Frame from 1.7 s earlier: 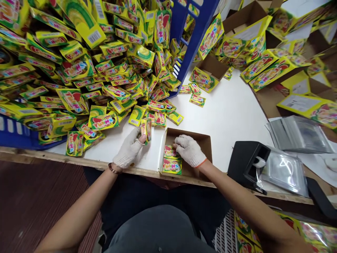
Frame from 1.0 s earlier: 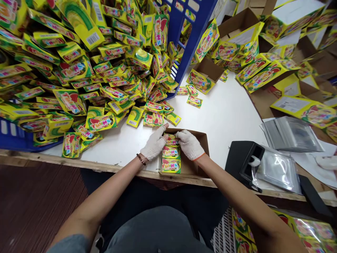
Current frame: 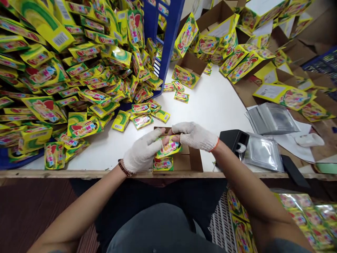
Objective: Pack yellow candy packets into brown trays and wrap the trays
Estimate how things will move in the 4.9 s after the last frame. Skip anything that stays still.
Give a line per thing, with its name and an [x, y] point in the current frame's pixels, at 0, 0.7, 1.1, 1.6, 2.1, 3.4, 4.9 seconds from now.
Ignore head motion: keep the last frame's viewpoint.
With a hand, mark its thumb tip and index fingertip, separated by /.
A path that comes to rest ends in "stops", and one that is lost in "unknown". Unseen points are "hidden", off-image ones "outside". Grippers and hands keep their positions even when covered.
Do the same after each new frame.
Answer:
yellow candy packet: [168, 148] [181, 164] [183, 166] stops
yellow candy packet: [142, 121] [147, 120] [143, 124] [172, 138] [182, 152] [184, 151] hidden
yellow candy packet: [122, 121] [122, 121] [122, 121] [122, 121] [125, 121] [186, 139] hidden
yellow candy packet: [86, 128] [86, 128] [86, 128] [86, 128] [86, 128] [86, 128] [159, 150]
left hand: [162, 143]/[167, 131] [142, 127]/[143, 120] [138, 132]/[136, 126] [160, 148]/[167, 136] [128, 129]/[122, 124] [178, 162]/[174, 159] [150, 161]/[152, 146]
right hand: [174, 140]/[169, 138] [184, 159]/[180, 158] [178, 142]/[173, 142] [179, 137]/[173, 133] [182, 150]/[181, 147] [191, 135]/[185, 134] [158, 153]/[155, 146]

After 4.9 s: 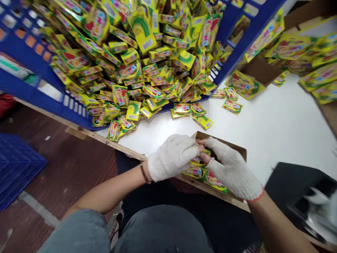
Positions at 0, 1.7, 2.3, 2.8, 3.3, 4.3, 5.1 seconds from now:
yellow candy packet: [114, 131] hidden [205, 153] [198, 155] [198, 155] [198, 155] hidden
yellow candy packet: [126, 124] [126, 124] [126, 124] [126, 124] [144, 131] [219, 160] hidden
yellow candy packet: hidden hidden hidden hidden hidden [152, 147] [217, 157]
right hand: [203, 153]/[198, 146] [198, 150]/[197, 152] [232, 169]/[223, 166] [221, 175]/[213, 168] [207, 162]/[208, 168] [219, 160]/[212, 153] [213, 151]/[202, 149]

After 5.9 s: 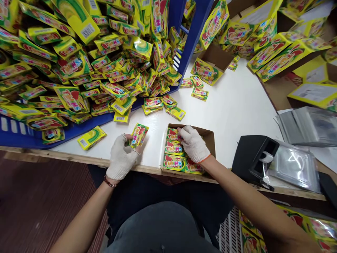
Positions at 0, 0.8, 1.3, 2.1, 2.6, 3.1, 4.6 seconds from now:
yellow candy packet: [138, 136] [179, 131] [181, 162] [178, 165] [172, 162] hidden hidden
yellow candy packet: [153, 102] [153, 102] [153, 102] [153, 102] [155, 103] [185, 147] [173, 146]
yellow candy packet: [152, 110] [152, 110] [152, 110] [152, 110] [157, 108] [154, 120] [173, 134]
left hand: [139, 144]/[133, 137] [173, 146]/[173, 129] [183, 156]/[179, 145] [184, 158]/[184, 147] [152, 112]/[154, 107] [174, 152]/[182, 139] unknown
right hand: [182, 138]/[176, 131] [188, 136]/[181, 131] [202, 137]/[199, 136] [196, 145]/[190, 140] [193, 147]/[188, 139] [189, 146]/[182, 142] [175, 144]/[172, 143]

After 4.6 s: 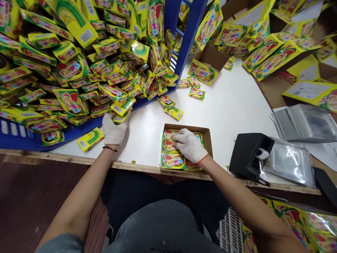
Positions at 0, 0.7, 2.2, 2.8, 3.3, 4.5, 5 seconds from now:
yellow candy packet: hidden [161, 120] [178, 132] [174, 132] stops
yellow candy packet: [122, 106] [177, 141] [175, 145] stops
yellow candy packet: hidden hidden [138, 121] [138, 121] [124, 121] [194, 163] [194, 164]
yellow candy packet: hidden hidden [144, 131] [144, 131] hidden [144, 127] [181, 126]
right hand: [173, 143]/[171, 142] [182, 138]/[178, 138] [193, 134]/[187, 125] [187, 137]/[189, 126] unknown

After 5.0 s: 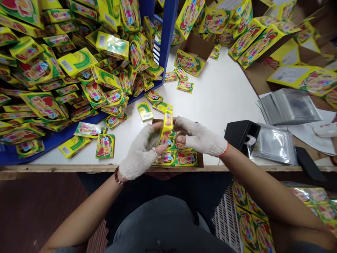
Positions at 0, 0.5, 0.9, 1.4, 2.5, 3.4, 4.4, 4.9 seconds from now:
yellow candy packet: [167, 123] [183, 133] [184, 131] hidden hidden hidden hidden hidden
yellow candy packet: [105, 146] [109, 140] [118, 142] [177, 127] [185, 142] [185, 144] [185, 144] hidden
yellow candy packet: [145, 111] [145, 111] [145, 111] [145, 111] [145, 111] [148, 111] [166, 153] [167, 148]
yellow candy packet: [162, 107] [162, 107] [162, 107] [162, 107] [162, 107] [176, 104] [185, 121] [165, 133]
left hand: [166, 145]/[163, 124] [122, 141]/[110, 131] [121, 143]/[110, 132] [168, 132]/[164, 113] [185, 149]/[183, 138] [154, 115]/[151, 107] [164, 152]/[164, 148] [163, 163]/[165, 158]
right hand: [173, 137]/[166, 131] [186, 139]/[183, 140] [184, 145]/[182, 145] [184, 125]/[177, 124] [188, 133]/[185, 134] [174, 107]/[176, 103] [191, 119]/[187, 118] [172, 132]/[166, 128]

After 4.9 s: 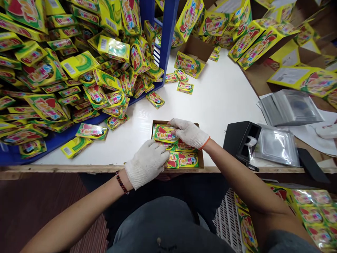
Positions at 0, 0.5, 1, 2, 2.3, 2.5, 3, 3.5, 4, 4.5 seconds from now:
yellow candy packet: [167, 148] [158, 130] [169, 133] [190, 140] [190, 142] [195, 149] [190, 132] [185, 158] [186, 162] hidden
yellow candy packet: [166, 134] [170, 154] [163, 161] stops
yellow candy packet: [92, 131] [92, 131] [92, 131] [92, 131] [92, 131] [92, 131] [92, 131] [92, 131] [92, 131] [110, 137]
left hand: [164, 163]/[166, 158] [153, 135]/[148, 123] [167, 139]/[156, 130] [182, 154]/[181, 140] [191, 146]/[192, 141] [191, 144]/[190, 136] [188, 143]/[184, 138] [173, 160]/[170, 162] [157, 156]/[158, 155] [107, 143]/[108, 134]
right hand: [173, 132]/[167, 129] [179, 152]/[174, 151] [184, 132]/[176, 130] [191, 137]/[185, 125] [193, 144]/[191, 137] [204, 140]/[198, 143] [194, 135]/[191, 126] [179, 155]/[178, 155] [180, 159]/[176, 157] [167, 160]/[161, 141]

